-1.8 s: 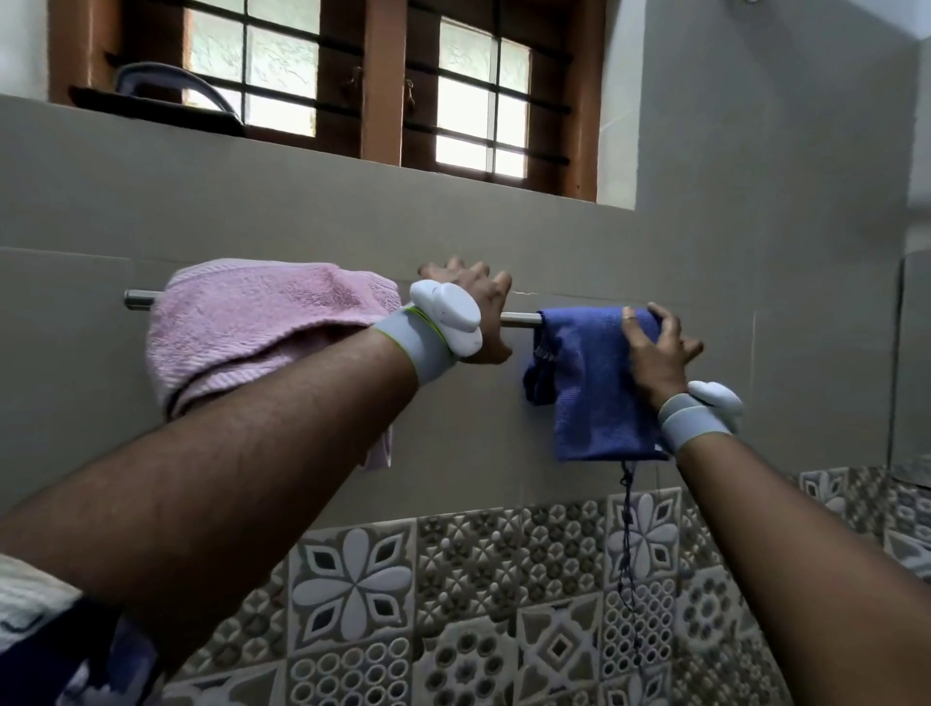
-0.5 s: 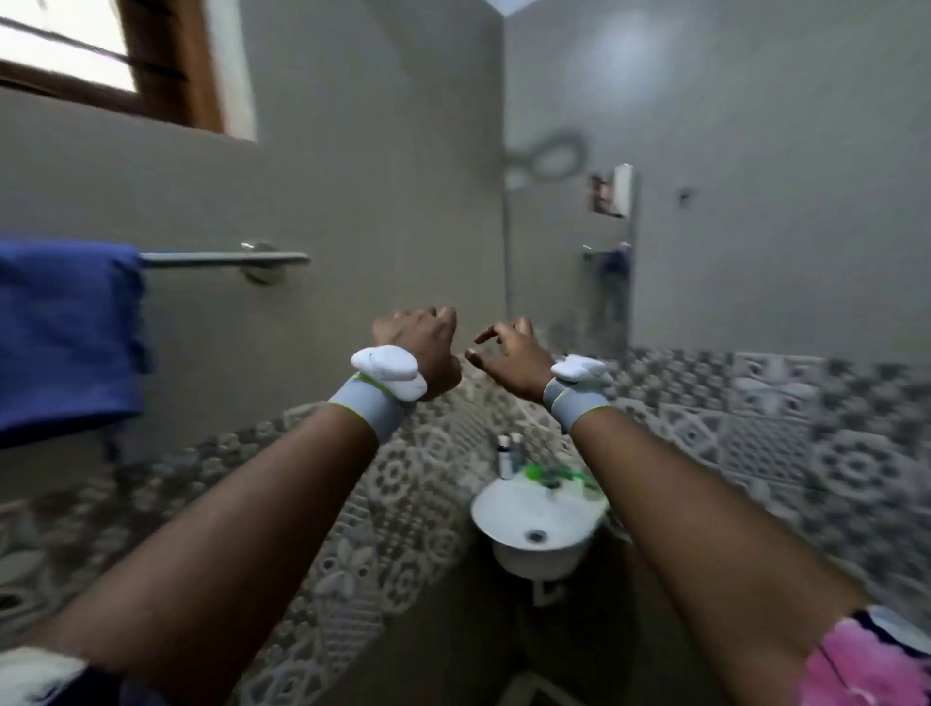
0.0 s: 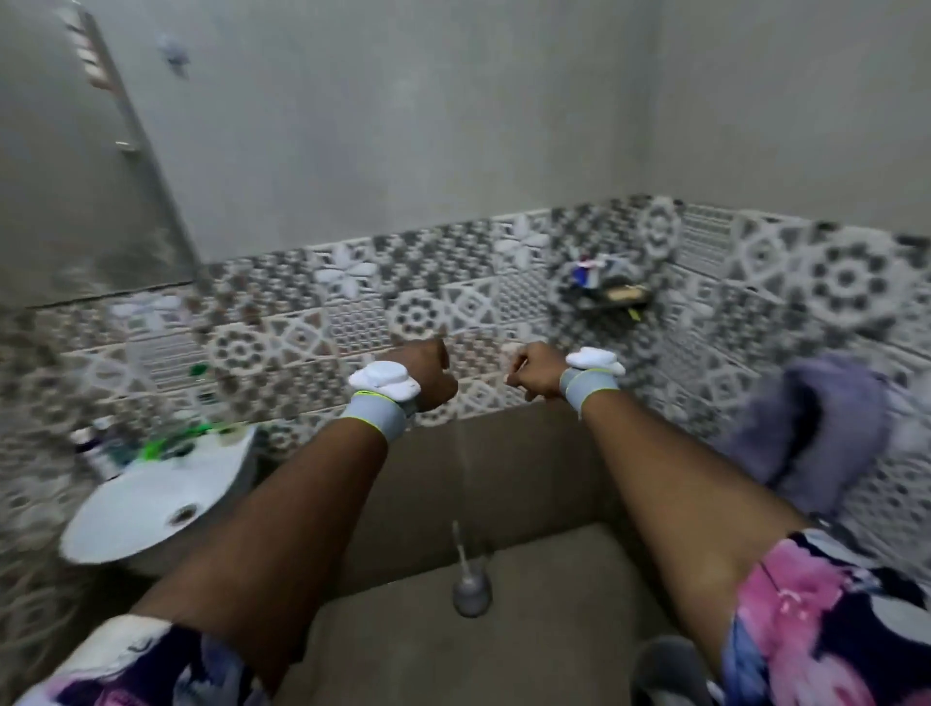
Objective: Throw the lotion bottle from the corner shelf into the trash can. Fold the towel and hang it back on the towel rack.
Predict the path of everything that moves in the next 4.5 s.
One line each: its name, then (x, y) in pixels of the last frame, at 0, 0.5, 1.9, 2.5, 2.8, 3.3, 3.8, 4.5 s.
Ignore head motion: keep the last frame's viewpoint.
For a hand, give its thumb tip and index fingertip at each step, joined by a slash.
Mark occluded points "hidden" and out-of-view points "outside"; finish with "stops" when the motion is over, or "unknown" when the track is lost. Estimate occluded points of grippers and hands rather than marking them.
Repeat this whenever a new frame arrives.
lavender towel: (815, 429) (815, 429) (617, 299) (461, 380) (378, 443) (272, 543) (222, 625) (311, 669)
left hand: (450, 382)/(444, 367) (612, 364)/(613, 351) (596, 345)/(565, 340) (464, 356)/(446, 310) (351, 433)/(359, 370) (211, 461)/(203, 469) (121, 522)/(112, 535) (207, 578)/(193, 593)
right hand: (508, 380)/(512, 382) (717, 407)/(728, 406) (679, 274)/(678, 267) (486, 305)/(463, 337) (376, 397)/(366, 370) (236, 481)/(247, 465) (237, 468)/(242, 473) (192, 524)/(227, 557)

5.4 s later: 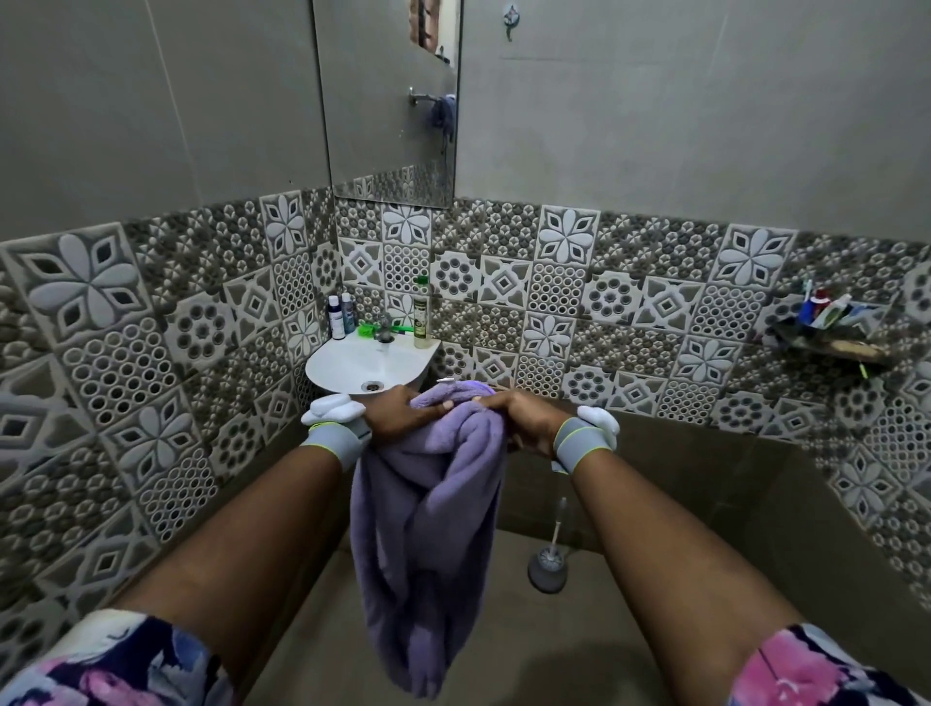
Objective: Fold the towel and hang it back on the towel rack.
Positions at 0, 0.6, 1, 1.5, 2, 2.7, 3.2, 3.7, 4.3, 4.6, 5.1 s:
lavender towel: (429, 517) (465, 487) (439, 472) (426, 469) (417, 451) (416, 464) (453, 469) (450, 445) (456, 473) (411, 423) (394, 477)
left hand: (453, 405)/(414, 426) (480, 431)/(451, 425) (437, 348)/(463, 365) (435, 365)/(438, 370) (404, 366)/(406, 359) (401, 349)/(407, 368) (456, 396)/(448, 378) (423, 322)/(428, 322) (447, 408)/(429, 406) (382, 372)/(369, 382) (400, 378)/(351, 384)
right hand: (470, 406)/(465, 414) (475, 380)/(484, 398) (474, 371)/(491, 369) (458, 394)/(462, 391) (463, 394)/(460, 386) (441, 388)/(445, 393) (444, 376)/(448, 376) (497, 495)/(501, 492) (459, 446)/(465, 419) (490, 509)/(498, 486) (509, 474)/(529, 449)

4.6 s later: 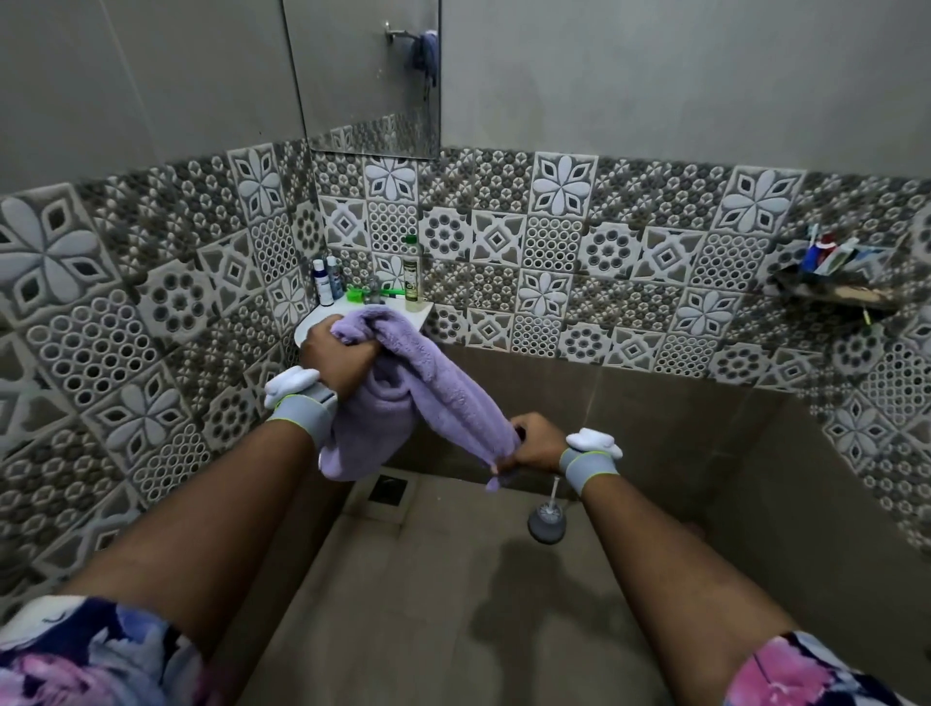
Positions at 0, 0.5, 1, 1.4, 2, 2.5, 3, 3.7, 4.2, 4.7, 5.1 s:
lavender towel: (407, 390) (393, 446) (368, 484) (435, 433) (413, 459) (451, 454) (445, 473) (430, 421) (463, 386) (464, 429) (471, 428)
left hand: (374, 339)/(360, 349) (394, 345)/(341, 352) (442, 381)/(397, 351) (371, 394)/(358, 394) (391, 371)/(403, 371) (426, 372)/(415, 367) (444, 361)/(434, 351) (431, 310)/(434, 289) (471, 408)/(461, 390) (423, 349)/(432, 360) (445, 393)/(430, 341)
right hand: (493, 474)/(501, 450) (511, 437)/(531, 411) (406, 395)/(415, 386) (447, 381)/(463, 365) (475, 349)/(506, 366) (453, 374)/(468, 365) (452, 369)/(450, 355) (433, 369)/(440, 339) (454, 233)/(470, 248) (478, 367)/(469, 370) (457, 365)/(446, 361)

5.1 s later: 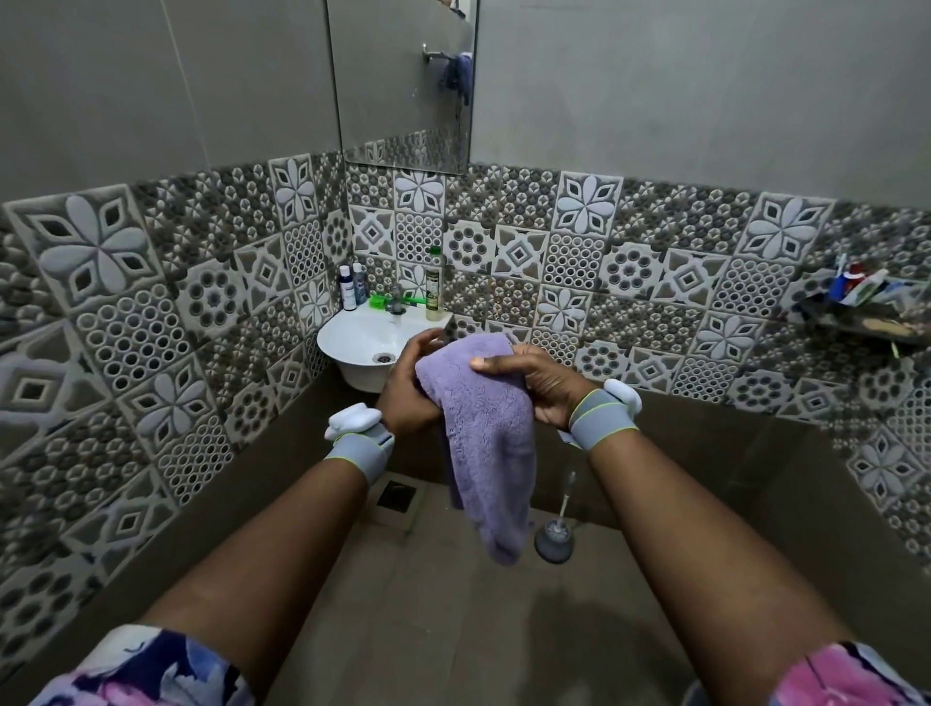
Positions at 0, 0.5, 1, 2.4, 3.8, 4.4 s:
lavender towel: (484, 434) (473, 439) (449, 398) outside outside outside
left hand: (460, 398)/(449, 348) (441, 374)/(445, 383) (428, 325)/(423, 336) outside outside outside
right hand: (474, 371)/(464, 367) (461, 364)/(466, 361) (438, 399)/(443, 343) outside outside outside

